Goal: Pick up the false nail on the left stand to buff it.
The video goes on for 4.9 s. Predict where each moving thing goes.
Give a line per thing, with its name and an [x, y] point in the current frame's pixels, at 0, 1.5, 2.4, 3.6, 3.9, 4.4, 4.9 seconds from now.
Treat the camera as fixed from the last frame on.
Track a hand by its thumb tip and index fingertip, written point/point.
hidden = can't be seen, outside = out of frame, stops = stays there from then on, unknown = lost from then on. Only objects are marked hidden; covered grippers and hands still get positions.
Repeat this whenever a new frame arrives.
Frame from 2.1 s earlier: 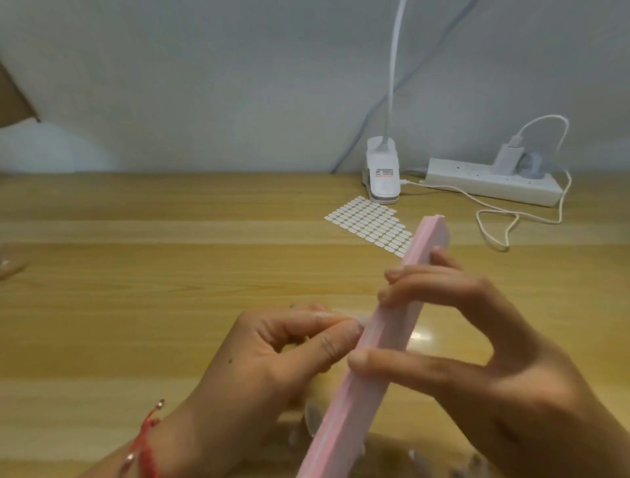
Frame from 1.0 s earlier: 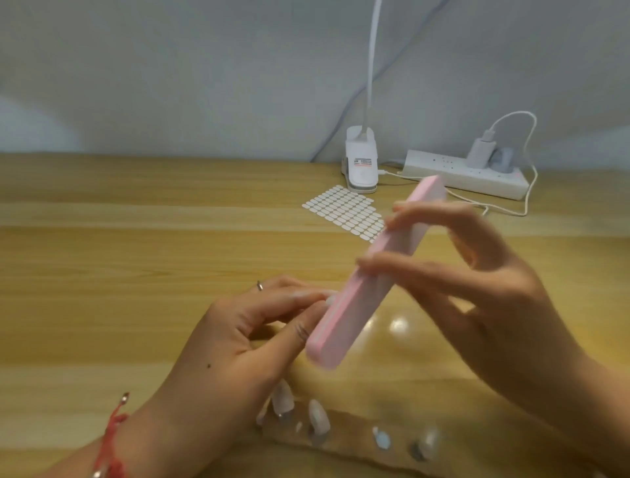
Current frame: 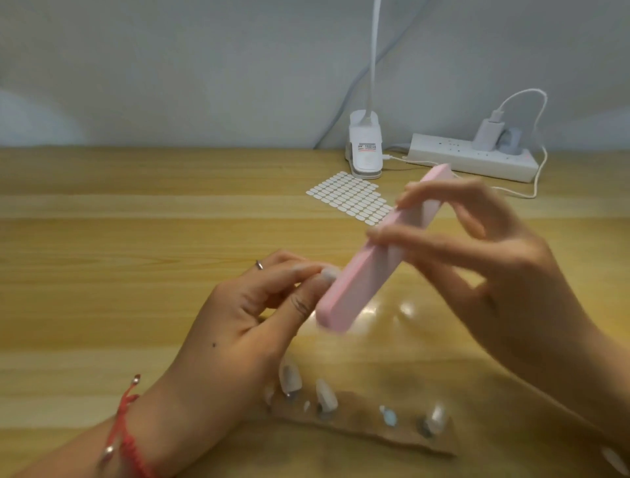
pink nail buffer: [384, 249] [381, 248] [435, 263] stops
false nail on metal stand: [330, 273] hidden [348, 289] [436, 302] [427, 317] [409, 371] [403, 374]
cardboard strip with nail stands: [359, 417] [359, 417] [359, 417] [359, 417] [366, 406] [365, 394] [364, 394]
left hand: [336, 286]/[361, 286] [335, 302]/[355, 258] [348, 301]/[354, 296] [309, 415]/[344, 359] [321, 447]/[339, 330] [332, 440]/[343, 339] [334, 439]/[344, 345]
right hand: [406, 244]/[376, 220] [397, 253]/[377, 209] [354, 291]/[330, 252] [443, 304]/[423, 236] [440, 324]/[421, 252] [414, 377]/[382, 305] [396, 403]/[377, 329]

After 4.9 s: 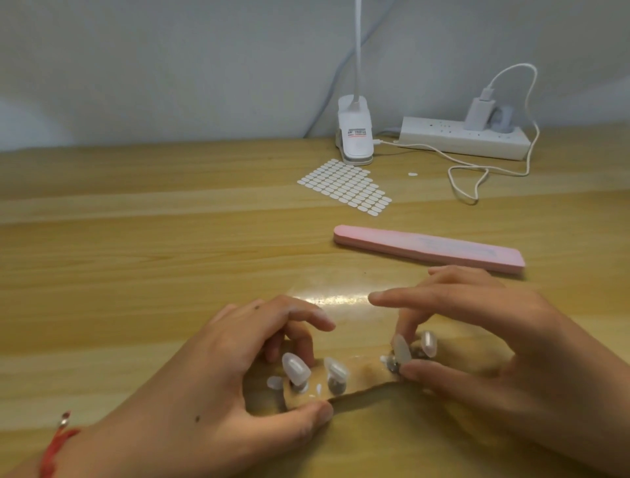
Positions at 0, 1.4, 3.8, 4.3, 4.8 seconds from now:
pink nail buffer: [428, 248] [428, 248] hidden hidden [375, 265]
false nail on metal stand: [426, 346] [437, 265] hidden hidden [300, 246]
left hand: [332, 422]/[338, 330] [344, 369]/[330, 264] unknown
right hand: [393, 384]/[371, 312] [436, 284]/[422, 258] unknown

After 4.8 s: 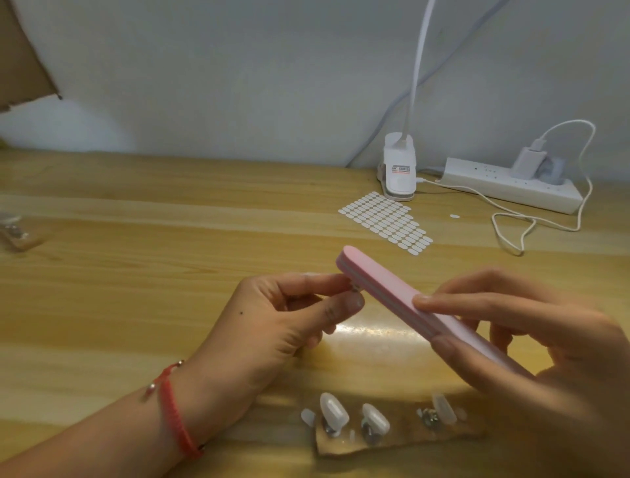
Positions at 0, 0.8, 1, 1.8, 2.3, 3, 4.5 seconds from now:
pink nail buffer: [433, 318] [426, 294] [428, 294] [444, 296] [426, 298] [419, 308] hidden
right hand: [436, 345]/[411, 310] outside unknown

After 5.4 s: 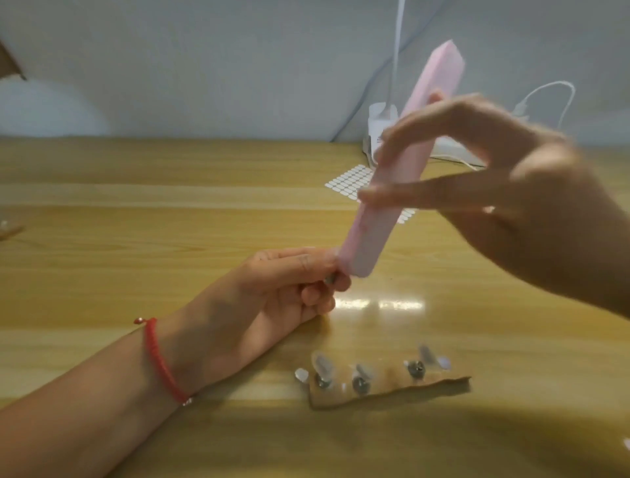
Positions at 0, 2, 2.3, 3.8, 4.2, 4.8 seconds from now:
pink nail buffer: hidden [351, 303] [349, 317] [485, 231] stops

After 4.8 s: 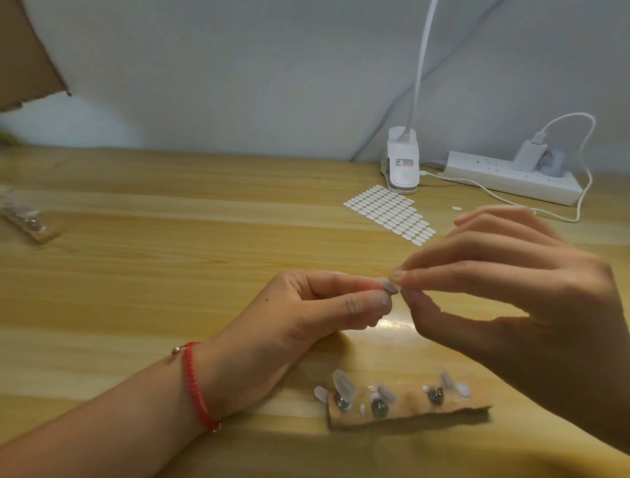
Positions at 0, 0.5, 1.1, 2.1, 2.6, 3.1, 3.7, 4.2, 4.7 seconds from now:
false nail on metal stand: hidden hidden [412, 294] hidden hidden [447, 301] hidden hidden [370, 254]

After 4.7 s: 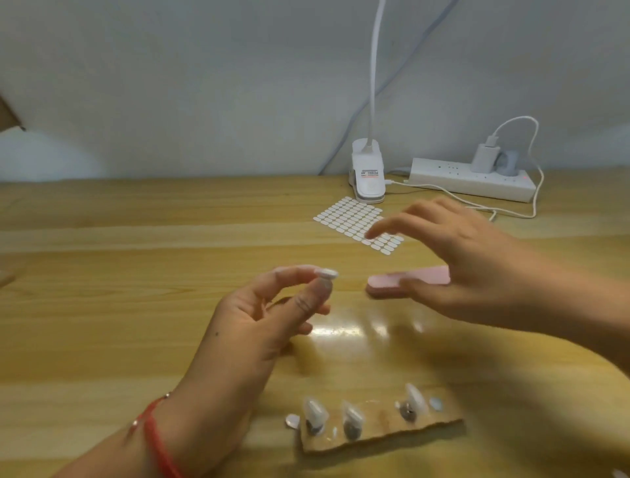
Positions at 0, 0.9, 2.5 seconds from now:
pink nail buffer: [433, 279] [433, 279] [423, 292]
false nail on metal stand: [326, 275] hidden [304, 264]

